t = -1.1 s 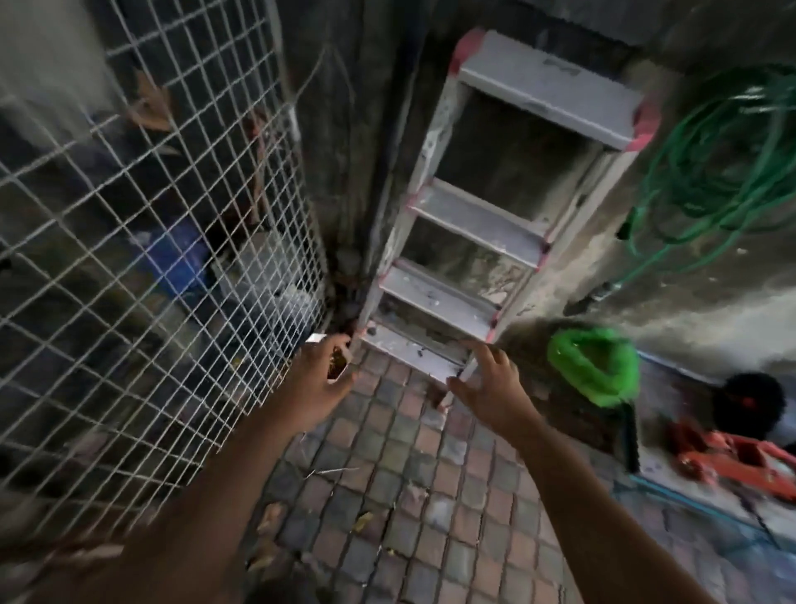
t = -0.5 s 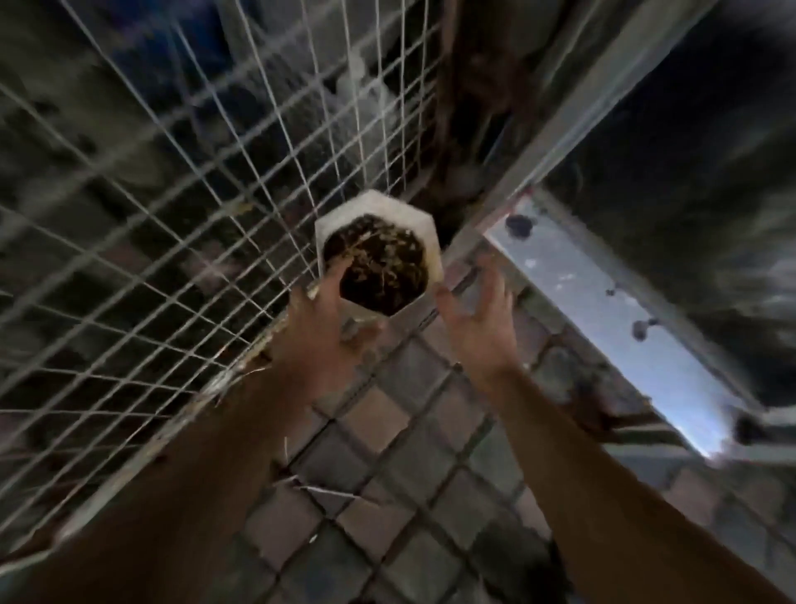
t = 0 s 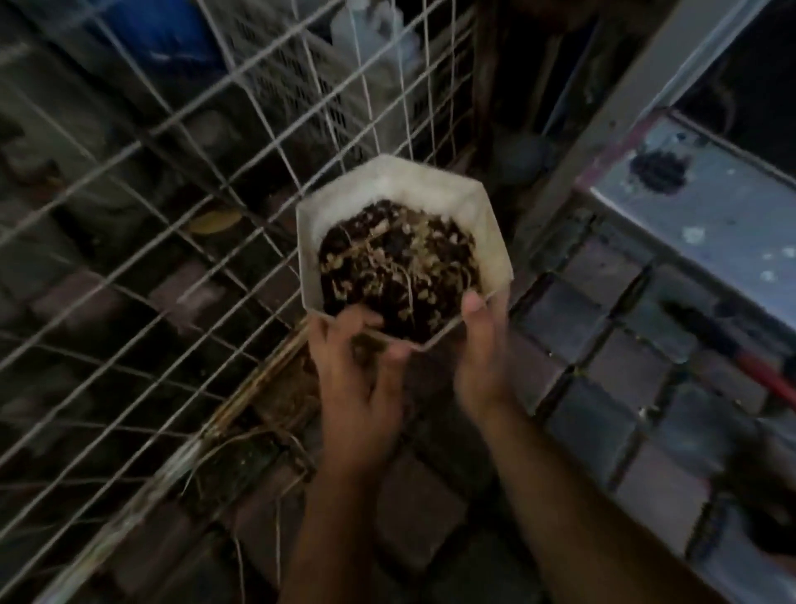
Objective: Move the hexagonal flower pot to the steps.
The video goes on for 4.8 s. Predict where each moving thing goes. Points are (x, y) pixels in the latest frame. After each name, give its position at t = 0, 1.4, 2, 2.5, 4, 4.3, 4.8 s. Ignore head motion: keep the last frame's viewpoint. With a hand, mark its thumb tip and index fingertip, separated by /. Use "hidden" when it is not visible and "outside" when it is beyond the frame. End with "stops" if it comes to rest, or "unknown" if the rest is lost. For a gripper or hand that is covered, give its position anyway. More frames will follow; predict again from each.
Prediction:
cream hexagonal flower pot: (402, 255) (415, 290) (364, 150) hidden hidden hidden hidden
left hand: (398, 333)/(386, 313) (421, 366)/(339, 280) (411, 238)/(195, 112) unknown
right hand: (465, 287)/(475, 252) (436, 354)/(469, 260) (507, 191)/(487, 129) unknown

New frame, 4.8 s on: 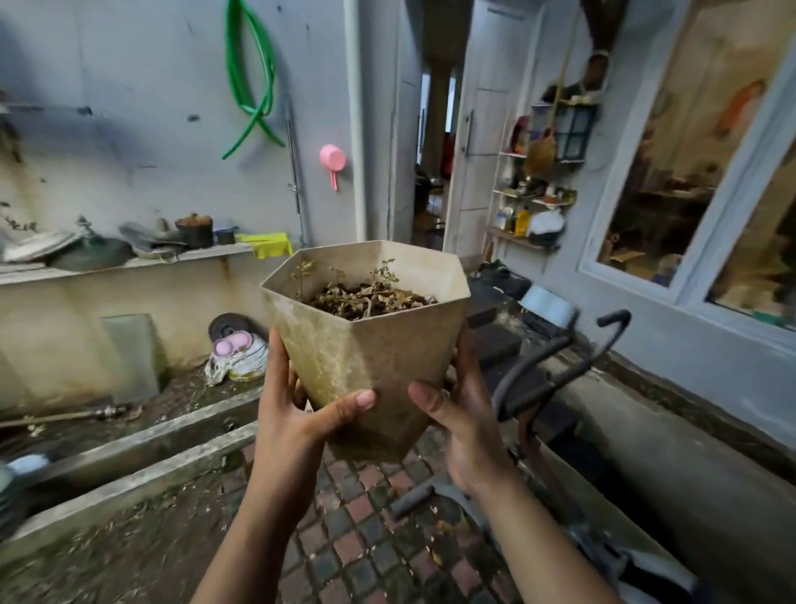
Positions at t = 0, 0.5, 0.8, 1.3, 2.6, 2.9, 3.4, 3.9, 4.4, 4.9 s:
cream hexagonal flower pot: (368, 345) (324, 256) (304, 253) (274, 315) (273, 426) stops
left hand: (383, 401)/(298, 307) (332, 276)/(288, 244) (314, 268)/(271, 246) (274, 333)/(256, 316) (275, 443)/(254, 433) (268, 442)/(255, 431) (261, 431)/(254, 423) (266, 429)/(248, 422) stops
right hand: (403, 381)/(444, 311) (344, 268)/(370, 245) (319, 267)/(336, 249) (287, 327)/(297, 310) (281, 424)/(285, 420) (280, 424)/(284, 417) (281, 417)/(282, 409) (285, 413)/(283, 405) (284, 418)/(285, 407) (285, 417)/(291, 404)

